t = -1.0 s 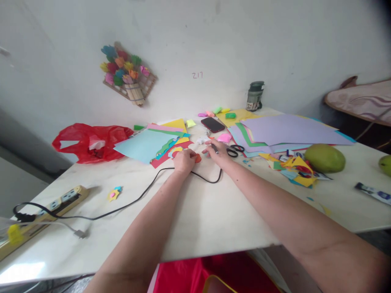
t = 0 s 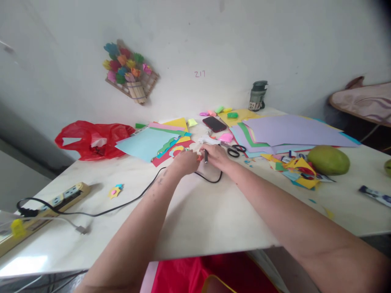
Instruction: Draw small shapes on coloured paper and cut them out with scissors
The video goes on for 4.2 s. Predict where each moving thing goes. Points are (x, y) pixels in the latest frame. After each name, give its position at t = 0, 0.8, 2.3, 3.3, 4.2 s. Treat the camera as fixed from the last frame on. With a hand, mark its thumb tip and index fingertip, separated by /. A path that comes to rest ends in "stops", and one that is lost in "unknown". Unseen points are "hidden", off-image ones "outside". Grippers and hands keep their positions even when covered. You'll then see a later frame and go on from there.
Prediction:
black pen: (206, 156) (222, 142) (212, 141) stops
left hand: (196, 160)/(197, 160) (205, 168)/(202, 160) (209, 168)/(204, 160) stops
right hand: (202, 153)/(200, 153) (205, 141)/(203, 148) (201, 151)/(201, 153) stops

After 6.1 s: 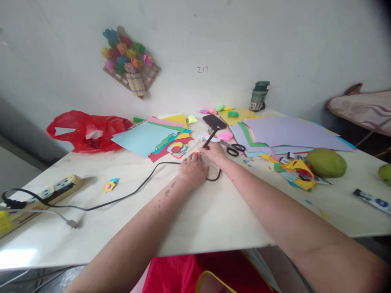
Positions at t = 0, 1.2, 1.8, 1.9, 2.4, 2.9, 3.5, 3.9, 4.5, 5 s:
left hand: (208, 166)/(202, 157) (208, 166)/(202, 158) (194, 160)/(193, 150) (191, 159)/(191, 148) (192, 159)/(193, 149) stops

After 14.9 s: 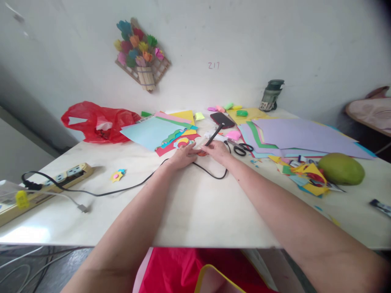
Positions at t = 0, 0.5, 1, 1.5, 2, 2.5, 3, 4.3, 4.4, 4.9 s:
left hand: (195, 158)/(199, 142) (195, 157)/(194, 141) (199, 158)/(198, 151) (202, 153)/(199, 148) (201, 154)/(198, 146) stops

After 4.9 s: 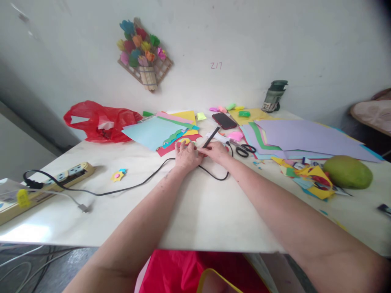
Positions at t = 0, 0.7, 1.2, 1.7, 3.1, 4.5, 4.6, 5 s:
black pen: (211, 137) (212, 137) (216, 137) (215, 134) (213, 135) (213, 135) (213, 135) (221, 133)
right hand: (198, 149)/(199, 151) (199, 149)/(199, 150) (201, 146)/(200, 148) (201, 144)/(201, 148) (200, 146)/(202, 148) (200, 146)/(202, 147) (200, 145)/(202, 147) (206, 140)/(204, 143)

